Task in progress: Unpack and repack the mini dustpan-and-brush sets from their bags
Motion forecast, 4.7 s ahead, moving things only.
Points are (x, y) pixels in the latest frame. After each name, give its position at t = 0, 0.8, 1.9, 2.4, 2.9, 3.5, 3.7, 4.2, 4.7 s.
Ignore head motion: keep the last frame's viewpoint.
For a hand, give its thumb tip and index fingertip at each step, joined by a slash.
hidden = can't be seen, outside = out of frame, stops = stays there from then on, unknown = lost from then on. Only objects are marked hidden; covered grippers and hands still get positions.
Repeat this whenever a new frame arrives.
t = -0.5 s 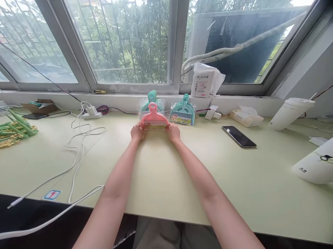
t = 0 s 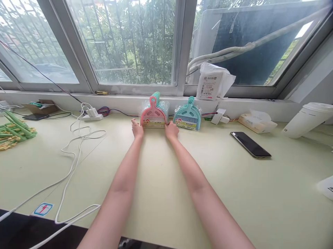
teal mini dustpan: (187, 116) (187, 116) (189, 145) (198, 142) (196, 147) (201, 143) (204, 145) (205, 144) (210, 139)
teal mini brush: (187, 117) (187, 117) (189, 144) (199, 143) (197, 146) (201, 142) (203, 144) (204, 142) (208, 137)
colorful label card: (186, 124) (186, 124) (199, 160) (219, 151) (216, 155) (220, 153) (220, 152) (218, 150) (221, 147)
clear plastic bag: (187, 117) (187, 117) (191, 149) (201, 146) (200, 151) (203, 147) (204, 150) (187, 148) (132, 147)
left hand: (141, 126)/(137, 119) (152, 131)/(155, 132) (183, 144)/(182, 140) (193, 152)/(192, 143) (191, 158)/(189, 150) (183, 140)/(178, 139) (189, 148)/(180, 138) (174, 141)/(170, 137) (165, 136)/(164, 134)
right hand: (166, 124)/(168, 125) (197, 126)/(201, 124) (205, 151)/(207, 163) (220, 143)/(215, 143) (221, 148)/(212, 143) (220, 151)/(217, 144) (220, 151)/(217, 145) (223, 151)/(221, 144) (225, 149)/(226, 141)

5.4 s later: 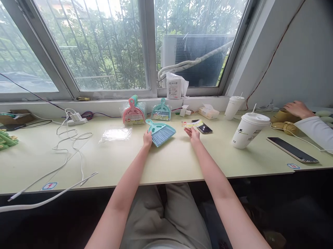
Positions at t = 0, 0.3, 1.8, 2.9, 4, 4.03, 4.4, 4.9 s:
teal mini dustpan: (162, 134) (168, 140) (151, 140) (151, 140) (174, 141) stops
teal mini brush: (160, 133) (167, 138) (185, 141) (180, 140) (175, 139) stops
colorful label card: (191, 124) (213, 130) stops
left hand: (153, 130)/(153, 128) (159, 131)/(162, 132) (136, 130)/(138, 129) (140, 126)/(141, 129) (158, 139)/(159, 127) (158, 139)/(159, 127) (159, 139)/(165, 135) (161, 133)/(161, 127)
right hand: (190, 125)/(186, 127) (174, 129)/(173, 134) (180, 134)/(182, 131) (175, 135)/(182, 134) (171, 137)/(172, 137) stops

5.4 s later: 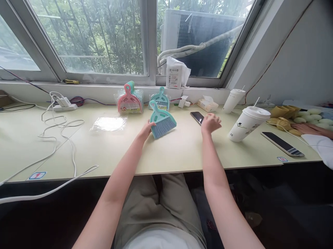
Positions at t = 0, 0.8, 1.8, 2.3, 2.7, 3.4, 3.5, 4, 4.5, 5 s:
teal mini dustpan: (162, 123) (156, 122) (162, 123) (166, 123) (155, 115) (159, 115) (161, 114) (167, 115) (172, 117) (171, 119)
teal mini brush: (162, 123) (155, 122) (162, 123) (166, 123) (156, 116) (160, 116) (161, 115) (168, 116) (173, 117) (171, 119)
colorful label card: (210, 122) (208, 122) (177, 122) (166, 132) (160, 121) (164, 123) (165, 122) (172, 120) (177, 120) (176, 121)
clear plastic bag: (109, 124) (109, 124) (109, 124) (109, 124) (109, 124) (109, 124) (109, 124) (134, 120) (151, 121) (146, 122)
left hand: (157, 125)/(157, 120) (150, 120)/(151, 120) unknown
right hand: (205, 116)/(207, 117) (211, 119)/(212, 119) (182, 121)/(180, 112) (173, 125)/(172, 118) (159, 122)/(162, 118) (162, 124)/(164, 124) (163, 123)/(165, 123) (169, 121)/(171, 121) (175, 122)/(176, 121) (174, 124)/(176, 123)

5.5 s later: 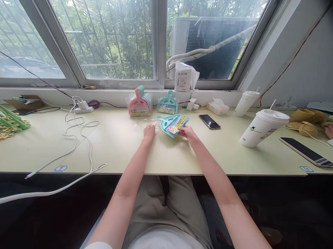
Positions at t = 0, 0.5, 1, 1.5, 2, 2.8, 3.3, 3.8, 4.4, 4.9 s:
teal mini dustpan: (172, 124) (172, 125) (170, 121) (165, 120) (169, 113) (174, 111) (172, 111) (167, 119) (161, 123) (166, 120)
teal mini brush: (173, 124) (173, 125) (170, 121) (166, 120) (169, 114) (174, 113) (173, 113) (168, 118) (161, 121) (167, 119)
colorful label card: (178, 125) (178, 126) (174, 125) (171, 125) (172, 121) (184, 119) (178, 120) (174, 124) (175, 122) (177, 121)
clear plastic bag: (146, 124) (143, 124) (151, 112) (146, 109) (157, 103) (168, 104) (170, 107) (164, 115) (159, 120) (164, 118)
left hand: (152, 130)/(155, 130) (147, 129)/(151, 129) (157, 122)/(157, 114) (149, 115)/(150, 112) (160, 115)/(166, 114) (168, 122)/(172, 117) (167, 120)/(166, 119) (166, 123)/(165, 124) (171, 125)/(180, 117) (173, 126)/(179, 117)
right hand: (178, 128)/(178, 127) (177, 129)/(177, 128) (173, 127)/(174, 126) (170, 127)/(171, 124) (171, 123)/(175, 120) (177, 123)/(180, 118) (173, 124)/(177, 121) (169, 129)/(173, 124) (168, 131)/(170, 125) (172, 127)/(174, 123)

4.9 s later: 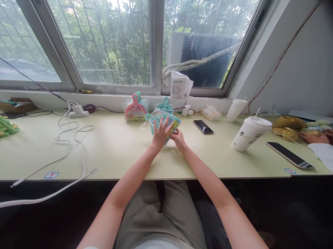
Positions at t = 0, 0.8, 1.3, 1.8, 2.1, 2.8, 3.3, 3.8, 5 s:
teal mini dustpan: (162, 126) (173, 116) (178, 116) (174, 118) (174, 117) (173, 118) (170, 121) (161, 123) (172, 124)
teal mini brush: (163, 124) (173, 117) (178, 116) (175, 118) (175, 117) (174, 119) (171, 121) (162, 123) (172, 124)
colorful label card: (173, 127) (181, 124) (182, 123) (179, 125) (178, 124) (177, 125) (174, 128) (164, 128) (172, 130)
clear plastic bag: (160, 124) (171, 115) (178, 115) (174, 118) (174, 118) (173, 119) (171, 123) (163, 124) (172, 126)
left hand: (169, 131)/(175, 123) (172, 134)/(181, 127) (174, 126)/(173, 122) (173, 127)/(168, 120) (172, 126)/(168, 121) (172, 127)/(167, 123) (169, 129)/(164, 123) (157, 129)/(159, 127) (166, 130)/(158, 118)
right hand: (168, 133)/(170, 128) (177, 128)/(180, 124) (179, 125)/(183, 122) (177, 126)/(180, 123) (177, 127)/(179, 123) (175, 127)/(177, 125) (179, 125)/(178, 128) (177, 130)/(176, 124) (183, 128)/(186, 125)

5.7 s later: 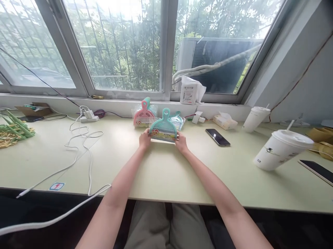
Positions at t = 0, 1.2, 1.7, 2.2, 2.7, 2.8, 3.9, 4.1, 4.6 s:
teal mini dustpan: (164, 129) (144, 117) stops
teal mini brush: (164, 129) (144, 119) stops
colorful label card: (163, 135) (145, 124) stops
clear plastic bag: (164, 129) (144, 118) stops
teal dustpan-and-brush set: (177, 121) (175, 121) (183, 138) (181, 134) (184, 139) (188, 138) (175, 143) (183, 145) (189, 142)
colorful label card: hidden (174, 125) (188, 147) (190, 142) (192, 142) (197, 142) (221, 135) (262, 156) (262, 156)
clear plastic bag: (178, 122) (175, 122) (180, 140) (174, 132) (172, 129) (151, 122) (126, 137) stops
left hand: (152, 134)/(152, 131) (137, 123)/(130, 118) (171, 136)/(170, 137) (173, 138)/(171, 134) (162, 130)/(163, 134) (146, 128)/(151, 130) (162, 136)/(159, 132) (168, 138)/(168, 132) (177, 141)/(179, 136)
right hand: (174, 138)/(172, 132) (183, 127)/(185, 127) (189, 138)/(190, 133) (183, 139)/(182, 143) (188, 139)/(190, 135) (191, 138)/(195, 135) (211, 133)/(207, 139) (205, 133)/(203, 141) (184, 138)/(183, 135)

